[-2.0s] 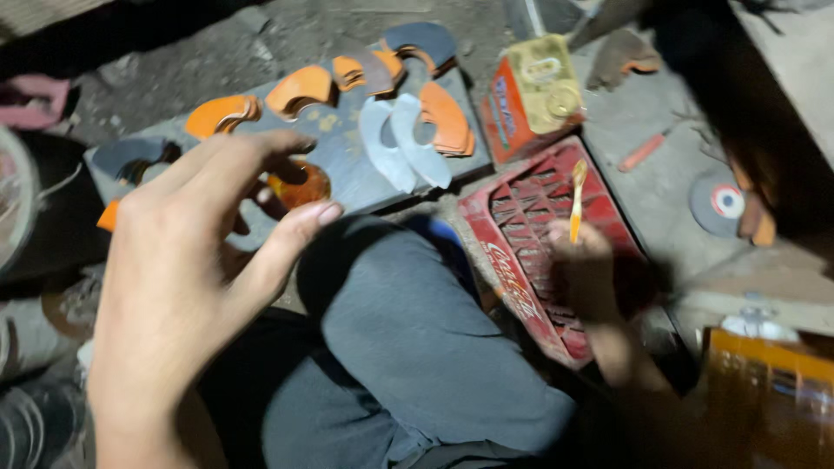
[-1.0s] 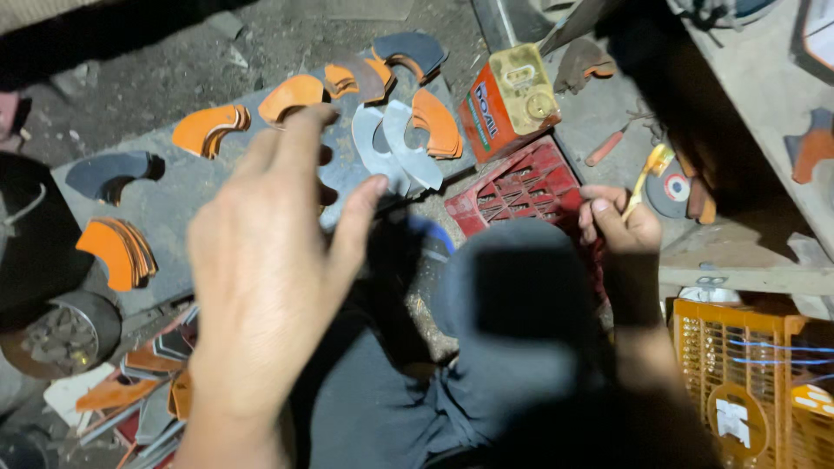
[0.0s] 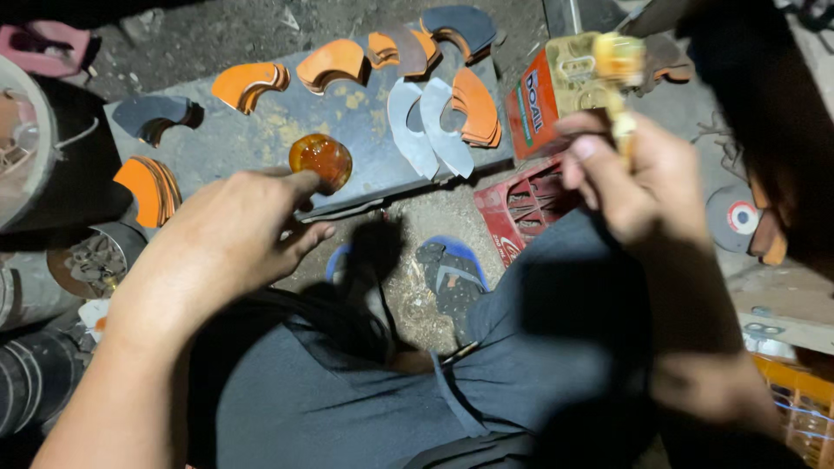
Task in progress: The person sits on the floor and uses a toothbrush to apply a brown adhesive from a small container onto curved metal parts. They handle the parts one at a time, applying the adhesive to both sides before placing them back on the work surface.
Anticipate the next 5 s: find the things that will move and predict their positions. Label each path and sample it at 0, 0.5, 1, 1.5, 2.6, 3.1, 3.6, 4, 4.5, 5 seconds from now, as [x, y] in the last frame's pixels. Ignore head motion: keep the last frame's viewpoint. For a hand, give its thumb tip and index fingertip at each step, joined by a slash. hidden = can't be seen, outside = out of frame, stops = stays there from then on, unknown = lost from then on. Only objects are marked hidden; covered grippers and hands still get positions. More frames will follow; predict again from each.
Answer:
yellow toothbrush: [622, 120] [645, 172] [531, 180] [569, 81] [775, 217] [707, 201] outside outside outside [31, 115]
empty red Coca-Cola crate: [528, 211] [528, 211] [528, 211] [528, 211] [569, 228] [579, 231] [657, 284] [716, 346] [305, 459] outside
left hand: [327, 235]/[308, 199] [387, 218]/[387, 178] [327, 220]/[331, 206] [327, 215]/[332, 211] [544, 253]/[571, 225] [542, 259]/[576, 250] [562, 280]/[597, 270] [521, 307]/[617, 273] [225, 348]/[235, 267] outside
right hand: [577, 144]/[559, 132] [611, 181]/[593, 175] [524, 212]/[515, 210] [506, 106]/[480, 72] [702, 192]/[672, 148] [673, 218]/[658, 170] outside [796, 325]/[755, 291] outside/[560, 355] [63, 221]/[5, 213]

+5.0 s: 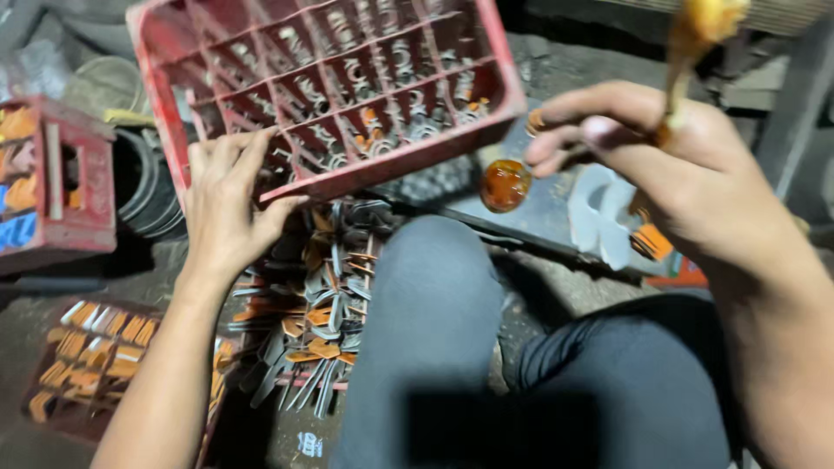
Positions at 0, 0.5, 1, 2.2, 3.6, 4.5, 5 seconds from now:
yellow toothbrush: [678, 85] [664, 92] [663, 97] [747, 73] [809, 126] [784, 160] [713, 172]
empty red Coca-Cola crate: [326, 85] [248, 47] [268, 32] [308, 22] [308, 22] [308, 22] [267, 41]
left hand: [298, 200]/[271, 129] [258, 125]/[216, 69] [259, 109]/[222, 51] [614, 133]/[617, 76] [532, 158]/[526, 127] [374, 60]/[356, 27] [299, 107]/[287, 67]
right hand: [596, 140]/[547, 116] [612, 123]/[566, 95] [609, 123]/[568, 101] [662, 102]/[623, 115] [748, 138]/[719, 142] [719, 170]/[683, 170] [657, 191]/[625, 195]

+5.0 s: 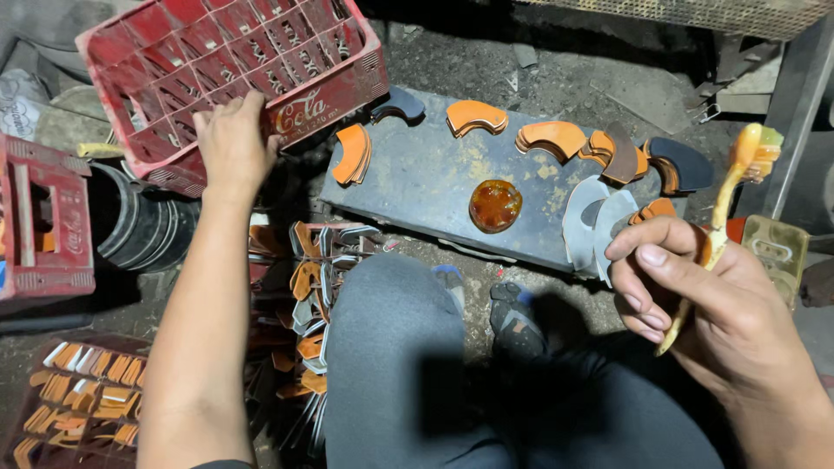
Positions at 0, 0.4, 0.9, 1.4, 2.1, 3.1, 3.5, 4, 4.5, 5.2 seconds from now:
yellow toothbrush: [715, 237] [705, 230] [684, 224] outside [601, 239] [599, 164] [725, 190] outside outside outside
empty red Coca-Cola crate: [235, 81] [232, 79] [306, 54] [236, 80] [235, 79] [243, 87] [236, 89] stops
left hand: [275, 144]/[259, 105] [263, 143]/[262, 110] [294, 129]/[289, 105] [272, 155]/[268, 119] [242, 154]/[234, 117] [252, 150]/[241, 108] [431, 232]/[426, 202] [505, 234]/[506, 214] [487, 129]/[493, 80] [482, 120]/[485, 102]
right hand: [655, 254]/[620, 255] [646, 252]/[613, 254] [639, 251]/[607, 258] [754, 266]/[711, 267] [541, 264]/[502, 251] [544, 176]/[515, 188] [648, 206]/[606, 205] [779, 241]/[737, 233] [767, 265]/[724, 259] [764, 218]/[728, 212]

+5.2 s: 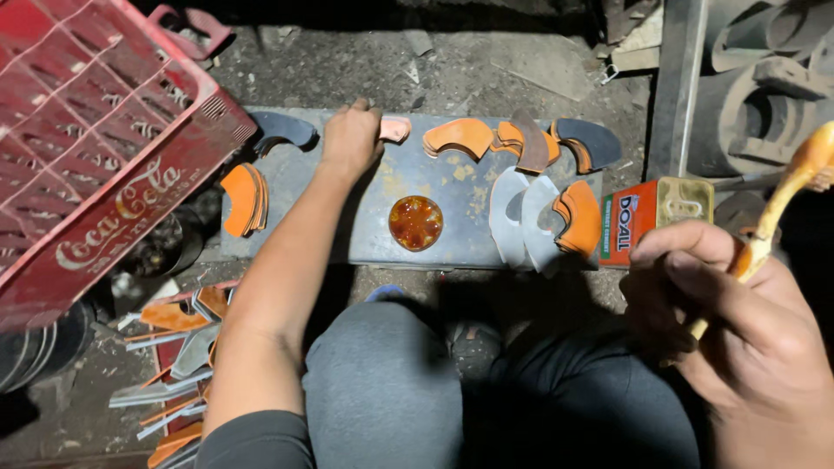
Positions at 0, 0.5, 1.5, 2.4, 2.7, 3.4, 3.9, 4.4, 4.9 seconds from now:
yellow toothbrush: [756, 248] outside outside [833, 288] [798, 296] [730, 278] [794, 273] outside outside
stack of orange curved parts: [390, 129] [424, 141] [476, 177] [474, 174] [458, 174] stops
stack of dark gray curved parts: [283, 129] [283, 129] [283, 129] [283, 129] [309, 136] [376, 154] [430, 168] [507, 242] [500, 248]
left hand: [376, 141]/[374, 121] [412, 164]/[413, 142] [465, 182]/[470, 170] [464, 188]/[451, 179] [321, 127]/[323, 108] [296, 122]/[300, 126] [414, 169]/[411, 161] [519, 235]/[503, 217] [501, 227]/[490, 212]
right hand: [676, 267]/[639, 259] [747, 285]/[698, 278] [757, 301]/[713, 290] [741, 304]/[692, 298] [711, 298]/[665, 297] [660, 299]/[624, 284] [704, 297]/[664, 291] [818, 360]/[774, 349] outside

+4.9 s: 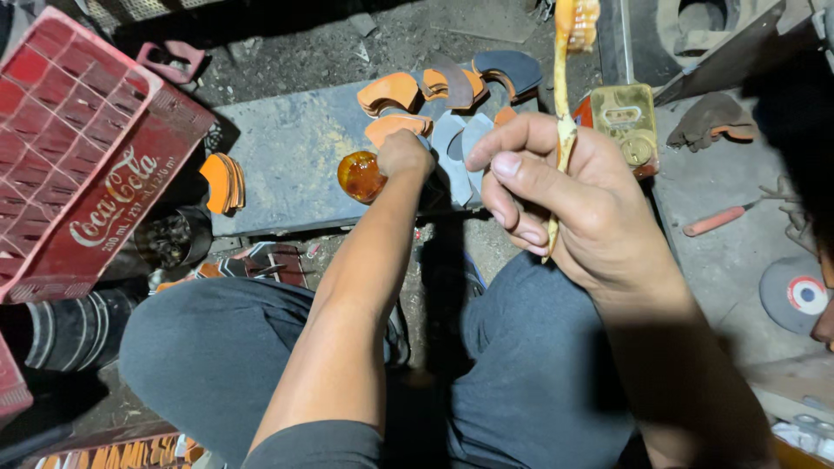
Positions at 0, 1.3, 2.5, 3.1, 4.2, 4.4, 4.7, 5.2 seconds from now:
yellow toothbrush: [566, 130] [548, 127] [271, 182] [247, 76] [343, 71] [344, 73] [334, 72] [322, 71]
stack of dark gray curved parts: [437, 182] [425, 186] [420, 171] stops
stack of orange curved parts: [223, 182] [223, 182] [241, 175] [313, 134] [343, 113] [343, 112] [338, 111] [336, 124]
left hand: [421, 158]/[411, 148] [422, 175]/[410, 153] [208, 189]/[200, 185] [272, 148]/[262, 137] [334, 127]/[319, 127] [335, 124]/[322, 126] [338, 123]/[318, 127] [120, 195]/[36, 162]
right hand: [507, 161]/[482, 165] [495, 159]/[471, 161] [262, 231]/[271, 234] [251, 106]/[245, 114] [338, 104]/[337, 116] [338, 106]/[336, 116] [330, 107]/[324, 114] [320, 106]/[312, 114]

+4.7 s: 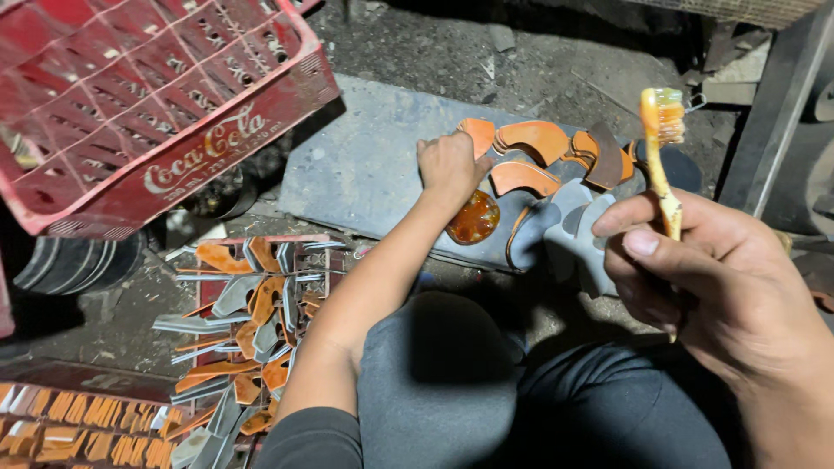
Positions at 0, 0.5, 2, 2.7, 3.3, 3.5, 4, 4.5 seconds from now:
yellow toothbrush: [669, 206] [687, 218] [800, 356] outside [824, 352] [812, 356] outside outside
empty red Coca-Cola crate: [163, 102] [163, 102] [342, 100] [356, 106] stops
left hand: [489, 164]/[465, 159] [249, 179]/[179, 117] [412, 194]/[378, 164] [429, 175]/[398, 154] [429, 184]/[382, 145] [412, 206]/[369, 159] [417, 245]/[354, 179] outside
right hand: [642, 241]/[609, 233] [659, 254]/[617, 243] [753, 386]/[703, 354] [789, 414]/[737, 381] [775, 384]/[723, 351] [766, 387]/[713, 351] outside/[775, 389] outside

